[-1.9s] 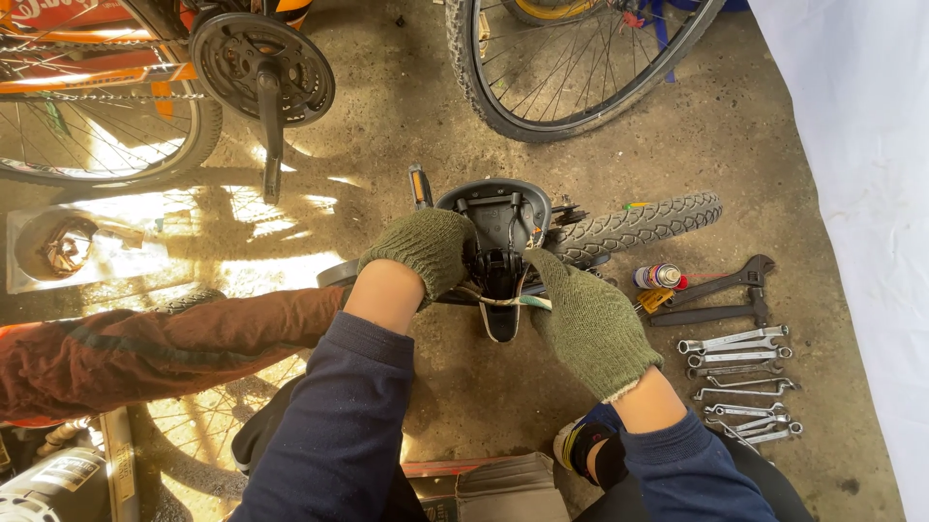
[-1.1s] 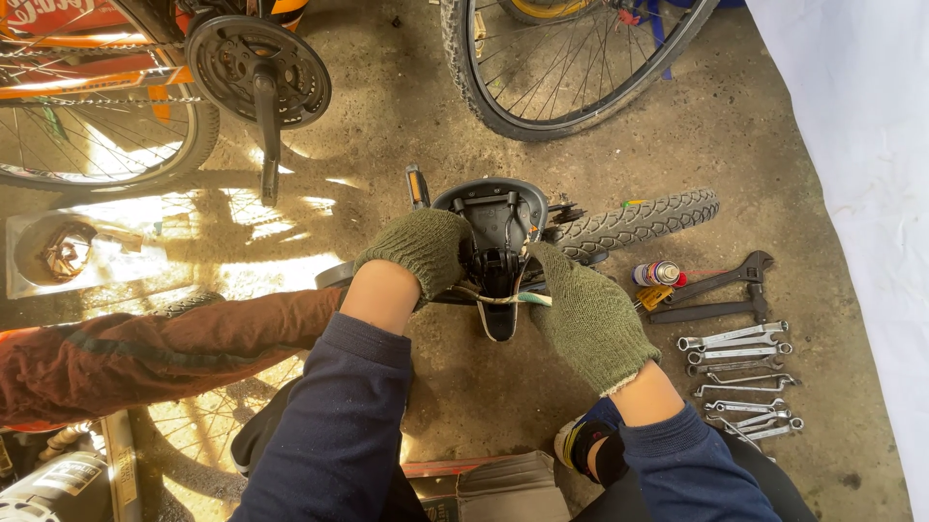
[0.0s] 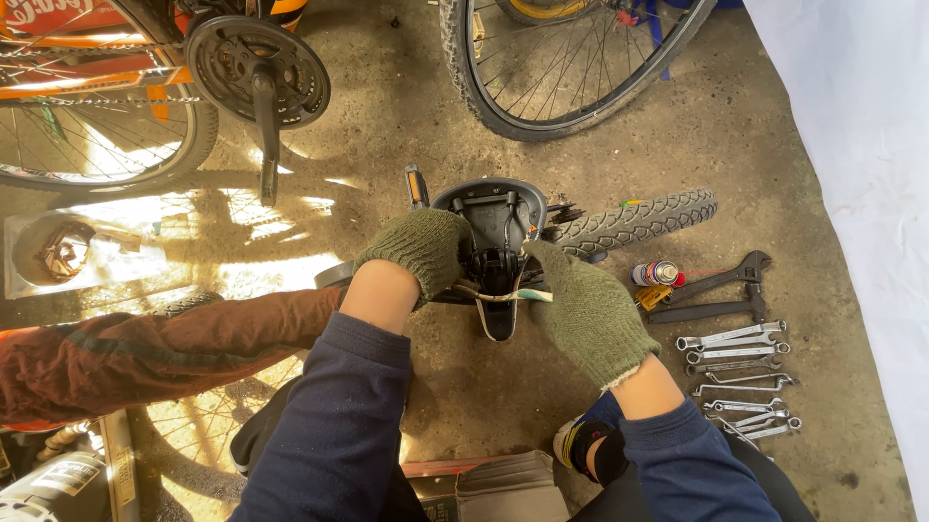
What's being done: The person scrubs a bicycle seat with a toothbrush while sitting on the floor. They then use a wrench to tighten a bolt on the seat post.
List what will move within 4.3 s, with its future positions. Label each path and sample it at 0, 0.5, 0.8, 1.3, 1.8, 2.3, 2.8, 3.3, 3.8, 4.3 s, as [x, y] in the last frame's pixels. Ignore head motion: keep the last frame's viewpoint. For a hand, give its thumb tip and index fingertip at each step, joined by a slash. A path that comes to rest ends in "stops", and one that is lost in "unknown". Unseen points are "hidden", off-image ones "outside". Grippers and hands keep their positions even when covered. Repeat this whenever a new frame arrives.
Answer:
bicycle seat: [495, 244] [497, 241] [495, 243] [500, 242] [532, 255] stops
toothbrush: [509, 296] [526, 299] [527, 298] hidden [640, 354] [552, 466] stops
silver offset ring wrench: hidden hidden hidden hidden [662, 360] [662, 360] [662, 360] [665, 331] [635, 316] [439, 444]
left hand: [449, 261]/[458, 256] [452, 258]/[458, 253] [453, 260]/[456, 254] [466, 272]/[464, 238] [522, 229]/[527, 215] [665, 313]/[678, 293] [652, 314]/[675, 295] [623, 316]/[648, 295] [516, 241]/[525, 210] [456, 251]/[468, 216]
right hand: [528, 305]/[533, 243] [524, 305]/[528, 253] [535, 292]/[531, 251] [580, 272]/[588, 268] [564, 341]/[576, 346] [594, 406]/[602, 393] [613, 376]/[616, 361] [640, 337]/[649, 324] [574, 231]/[574, 222] [463, 299]/[469, 267]

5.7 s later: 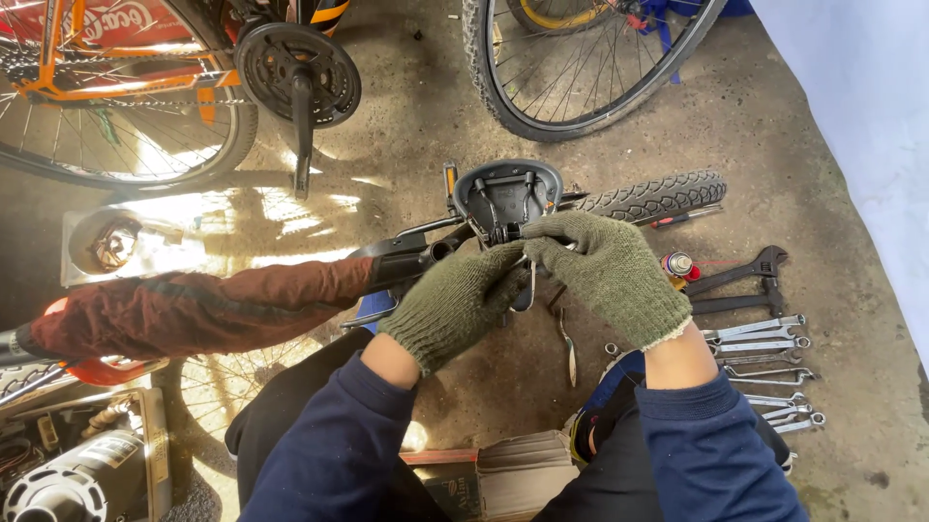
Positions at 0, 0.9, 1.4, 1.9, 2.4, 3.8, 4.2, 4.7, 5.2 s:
bicycle seat: [509, 213] [509, 213] [515, 211] [547, 172] [614, 156] [603, 153] [612, 161] [625, 154] [605, 160]
silver offset ring wrench: [533, 273] [472, 266] [477, 257] [470, 209] [562, 218] [523, 233] [534, 226] [546, 218] [536, 220]
left hand: [517, 280]/[525, 249] [487, 280]/[466, 249] [479, 287]/[462, 237] [460, 212]/[467, 178] [528, 233]/[534, 186] [517, 233]/[522, 211] [528, 228]/[529, 199] [523, 235]/[521, 210] [523, 245]/[524, 208]
right hand: [542, 247]/[529, 228] [521, 277]/[556, 271] [492, 272]/[508, 264] [500, 248]/[525, 239] [549, 226]/[569, 217] [576, 244]/[610, 203] [580, 249]/[609, 208] [582, 243]/[597, 216] [581, 247]/[604, 214]

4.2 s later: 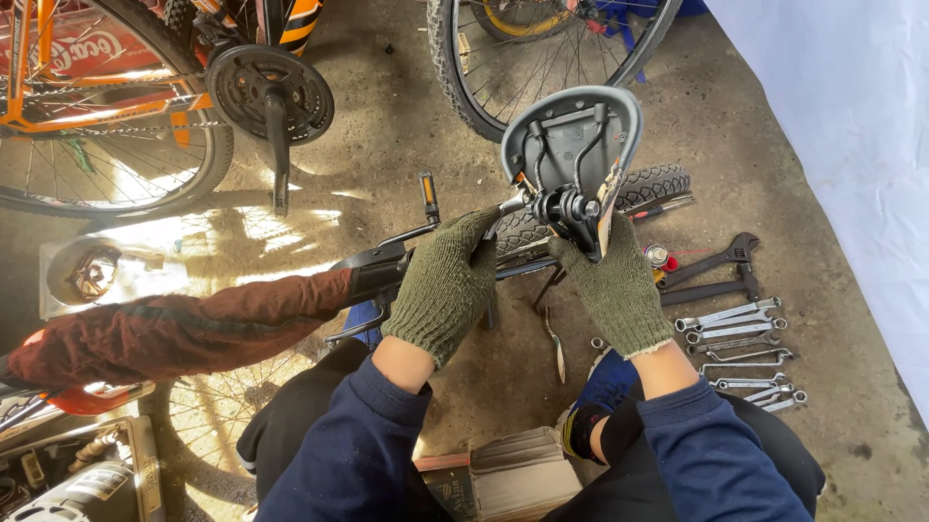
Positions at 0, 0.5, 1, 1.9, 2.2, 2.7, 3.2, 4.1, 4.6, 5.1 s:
bicycle seat: [573, 164] [585, 157] [567, 164] [597, 162] [609, 157] [629, 153] [615, 160] [634, 152] [633, 154] [625, 163]
silver offset ring wrench: [489, 232] [493, 226] [491, 227] [487, 225] [482, 214] [483, 239] [456, 211] [509, 247] [520, 250] [522, 287]
left hand: [500, 233]/[500, 205] [495, 240]/[493, 216] [497, 250]/[497, 214] [485, 230]/[500, 191] [486, 213]/[489, 184] [489, 211]/[474, 174] [453, 188]/[440, 158] [520, 230]/[527, 212] [528, 224]/[547, 229] [532, 219]/[551, 247]
right hand: [553, 250]/[579, 209] [555, 244]/[568, 217] [555, 249]/[575, 215] [562, 242]/[580, 213] [567, 243]/[587, 217] [575, 237]/[589, 216] [570, 247]/[584, 220] [576, 237]/[594, 212] [575, 238]/[589, 217] [569, 246]/[574, 225]

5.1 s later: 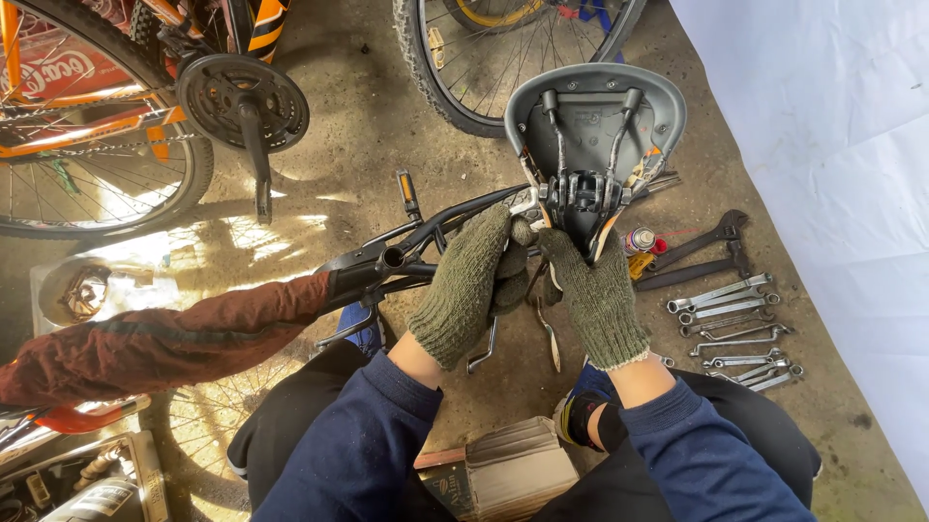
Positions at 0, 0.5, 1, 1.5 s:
bicycle seat: [592, 151] [586, 157] [554, 172] [548, 179]
silver offset ring wrench: [498, 283] [493, 285] [433, 235] [459, 234]
left hand: [504, 213]/[524, 240] [489, 207]/[513, 232] [435, 200]/[432, 169] [471, 209]/[473, 192]
right hand: [547, 238]/[552, 217] [546, 244]/[553, 220] [522, 240]/[541, 226] [531, 237]/[537, 252]

